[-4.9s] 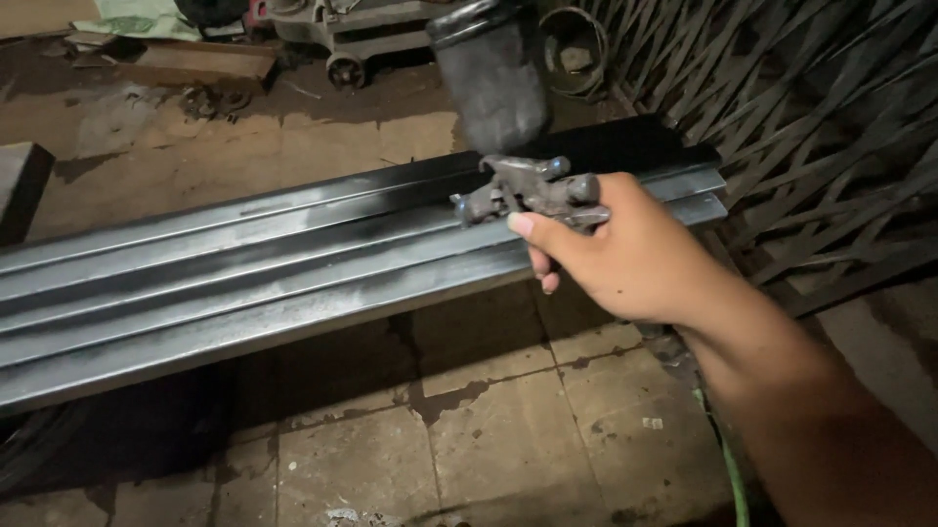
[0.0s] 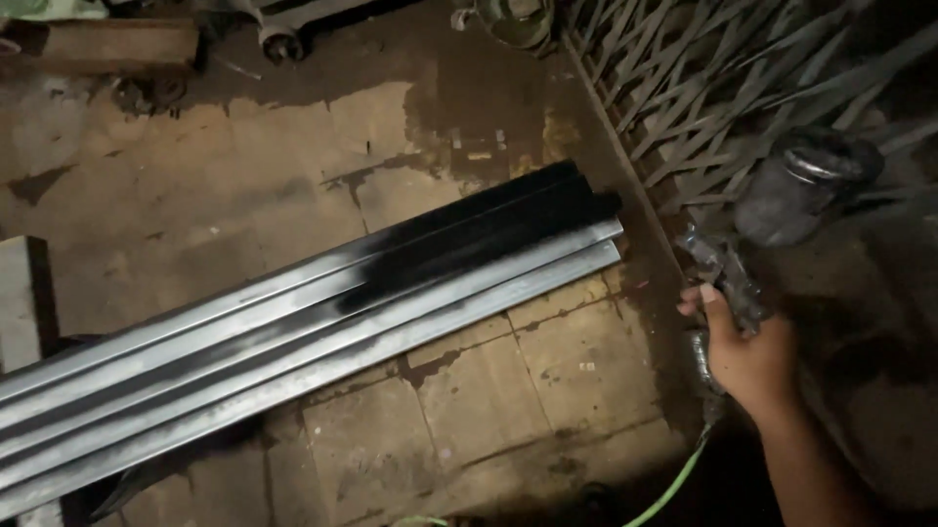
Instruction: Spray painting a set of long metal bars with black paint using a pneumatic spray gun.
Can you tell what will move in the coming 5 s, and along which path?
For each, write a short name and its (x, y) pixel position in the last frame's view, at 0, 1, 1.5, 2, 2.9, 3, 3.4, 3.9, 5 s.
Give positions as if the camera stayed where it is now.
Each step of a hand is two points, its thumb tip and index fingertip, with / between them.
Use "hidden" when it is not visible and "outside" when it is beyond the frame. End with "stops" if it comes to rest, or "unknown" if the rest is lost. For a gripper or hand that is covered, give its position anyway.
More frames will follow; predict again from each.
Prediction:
gray spray gun with paint cup: (725, 261) (527, 302) (439, 366) (581, 323) (684, 349) (683, 355) (665, 360) (731, 319) (704, 401)
green air hose: (667, 495) outside outside outside (461, 520) outside (452, 522) (465, 524) (467, 526)
right hand: (708, 287)/(690, 309) (524, 336)/(531, 352) (447, 404)/(452, 416) (575, 354)/(575, 381) (681, 384)/(648, 360) (677, 391)/(649, 362) (659, 393)/(633, 368) (709, 342)/(694, 361) (694, 440)/(657, 433)

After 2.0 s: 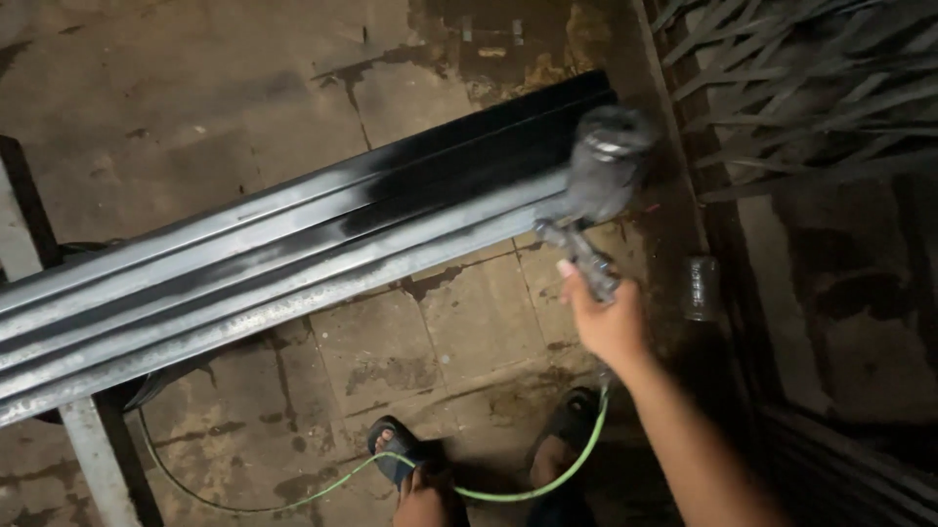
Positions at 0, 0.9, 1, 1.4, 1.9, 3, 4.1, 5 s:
gray spray gun with paint cup: (575, 243) (669, 268) (668, 273) (651, 277) (716, 239) (681, 312) (689, 316) (722, 232)
green air hose: (390, 455) (470, 417) (471, 427) (462, 419) (467, 413) (474, 420) (483, 412) (474, 410)
left hand: (452, 494)/(463, 471) (616, 360)/(627, 357) (616, 368)/(629, 369) (605, 379)/(612, 367) (578, 458)/(563, 459) (626, 403)/(627, 398) (634, 396)/(639, 400) (591, 455)/(573, 455)
right hand: (567, 272)/(566, 296) (663, 304)/(635, 281) (659, 309)/(637, 283) (643, 312)/(621, 288) (692, 260)/(676, 278) (669, 349)/(637, 342) (678, 348)/(663, 322) (703, 254)/(690, 282)

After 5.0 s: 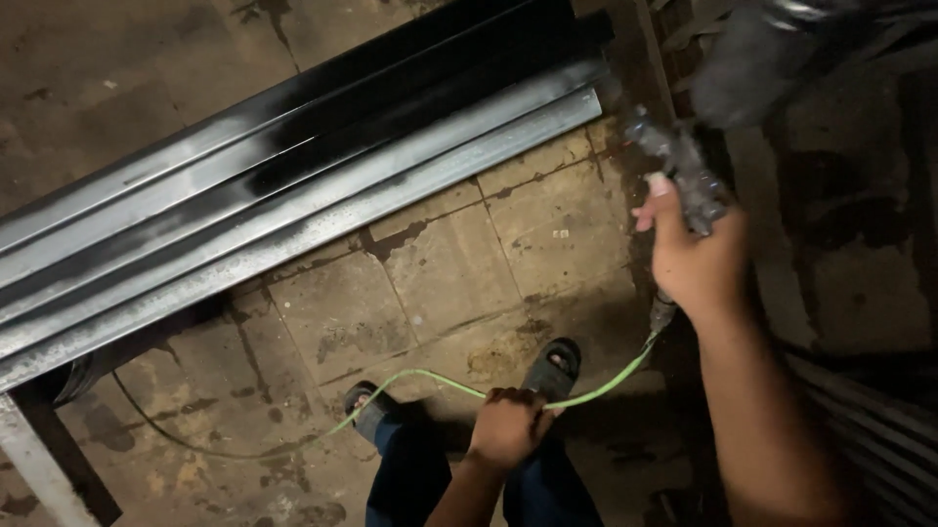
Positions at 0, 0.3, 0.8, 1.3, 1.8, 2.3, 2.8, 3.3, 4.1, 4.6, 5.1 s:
gray spray gun with paint cup: (679, 155) (600, 188) (607, 186) (733, 151) (655, 160) (569, 211) (601, 184) (703, 146) (630, 184) (603, 192) (663, 189)
green air hose: (432, 375) (429, 372) (427, 383) (448, 374) (439, 378) (416, 388) (424, 384) (444, 371) (435, 375) (433, 378) (447, 370)
left hand: (556, 412)/(539, 413) (552, 425)/(544, 419) (552, 426)/(534, 429) (581, 417)/(571, 412) (572, 419)/(555, 416) (536, 435)/(530, 430) (551, 427)/(538, 420) (577, 411)/(561, 410) (553, 426)/(556, 421) (553, 424)/(544, 423) (591, 427)/(569, 406)
right hand: (657, 184)/(643, 219) (585, 226)/(583, 249) (593, 220)/(587, 242) (714, 175)/(691, 217) (644, 190)/(637, 228) (564, 249)/(543, 255) (591, 225)/(585, 244) (681, 168)/(668, 212) (615, 220)/(612, 250) (592, 232)/(589, 259) (644, 224)/(632, 252)

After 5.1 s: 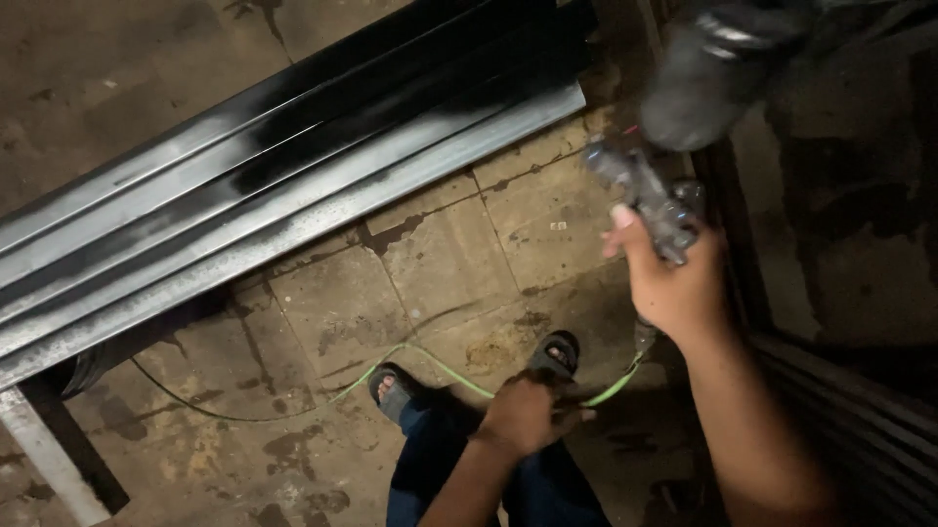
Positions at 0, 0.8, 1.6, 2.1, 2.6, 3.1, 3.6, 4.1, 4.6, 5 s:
gray spray gun with paint cup: (640, 179) (540, 226) (537, 223) (661, 167) (510, 235) (403, 281) (524, 216) (625, 187) (503, 233) (375, 284)
green air hose: (437, 360) (354, 379) (363, 354) (426, 335) (404, 374) (386, 388) (402, 381) (416, 378) (395, 381) (364, 386)
left hand: (578, 417)/(558, 396) (576, 294)/(604, 295) (579, 296)/(605, 278) (592, 396)/(569, 378) (547, 439)/(547, 410) (528, 444)/(534, 417) (549, 432)/(538, 418) (571, 424)/(558, 422) (541, 439)/(531, 429) (501, 455)/(498, 433)
right hand: (622, 215)/(610, 244) (567, 262)/(567, 262) (575, 246)/(581, 263) (628, 203)/(629, 214) (498, 268)/(512, 281) (407, 320)/(417, 318) (515, 250)/(519, 277) (597, 227)/(616, 214) (491, 266)/(510, 266) (369, 317)/(395, 331)

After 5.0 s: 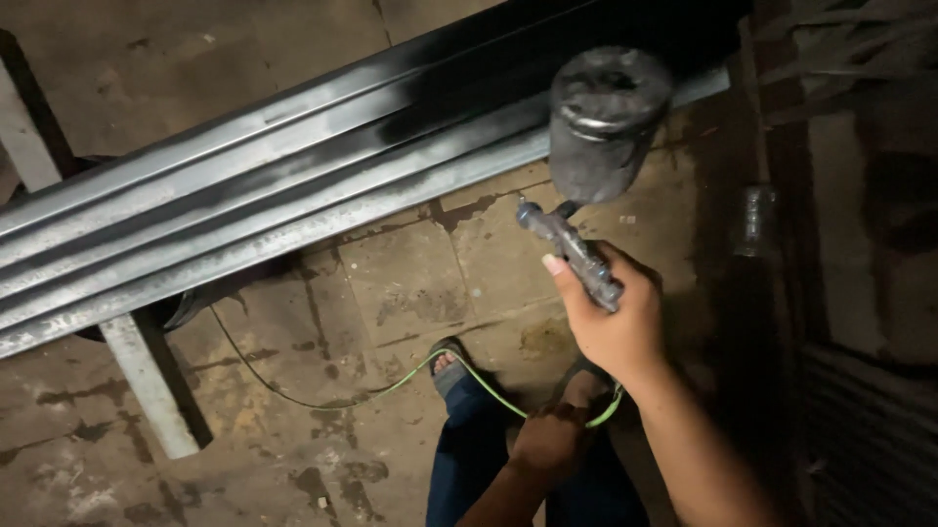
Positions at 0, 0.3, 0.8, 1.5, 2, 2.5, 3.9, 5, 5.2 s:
gray spray gun with paint cup: (560, 234) (510, 253) (661, 209) (672, 198) (533, 237) (506, 239) (606, 196) (533, 231) (582, 222)
green air hose: (453, 353) (430, 357) (452, 355) (460, 348) (441, 356) (430, 356) (449, 356) (437, 356) (446, 355)
left hand: (592, 431)/(585, 410) (565, 440)/(563, 425) (590, 439)/(580, 419) (611, 427)/(598, 424) (575, 433)/(567, 418) (557, 424)/(546, 418) (591, 424)/(575, 419) (567, 429)/(564, 421) (582, 428)/(585, 415)
right hand: (553, 265)/(571, 282) (510, 286)/(532, 315) (642, 231)/(635, 258) (656, 225)/(657, 245) (525, 268)/(542, 279) (503, 268)/(520, 283) (593, 228)/(602, 247) (530, 265)/(544, 283) (574, 253)/(592, 277)

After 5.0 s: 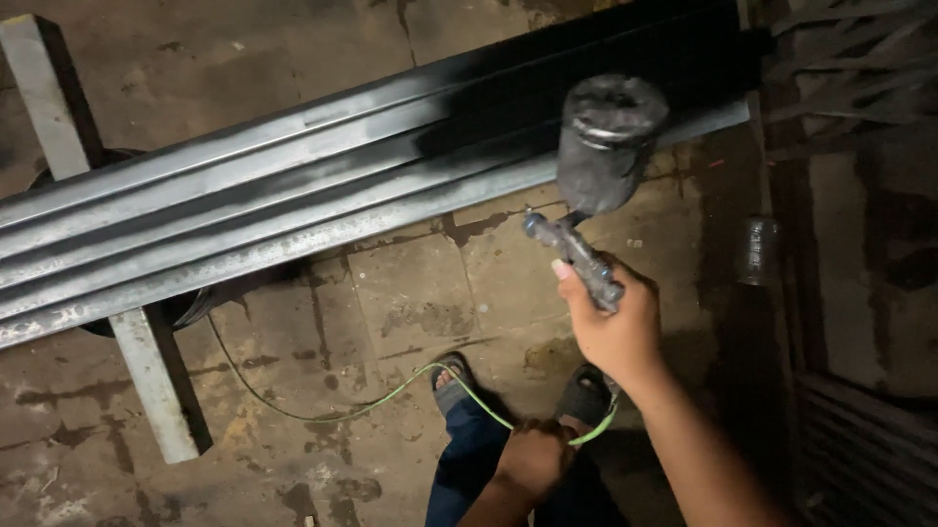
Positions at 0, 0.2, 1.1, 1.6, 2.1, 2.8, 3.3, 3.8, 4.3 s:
gray spray gun with paint cup: (564, 240) (610, 233) (689, 229) (548, 257) (566, 260) (772, 214) (850, 197) (861, 201) (776, 231)
green air hose: (446, 367) (454, 367) (472, 361) (447, 371) (453, 371) (500, 368) (526, 368) (526, 367) (513, 375)
left hand: (577, 446)/(572, 438) (592, 445)/(594, 433) (620, 450)/(609, 443) (579, 454)/(572, 447) (584, 456)/(574, 449) (640, 444)/(621, 434) (670, 441)/(651, 429) (666, 440)/(648, 425) (634, 446)/(626, 435)
right hand: (561, 273)/(573, 292) (603, 263)/(618, 288) (674, 262)/(677, 284) (546, 289)/(560, 301) (564, 294)/(580, 311) (755, 233)/(743, 259) (831, 217)/(813, 244) (842, 222)/(823, 253) (771, 260)/(749, 279)

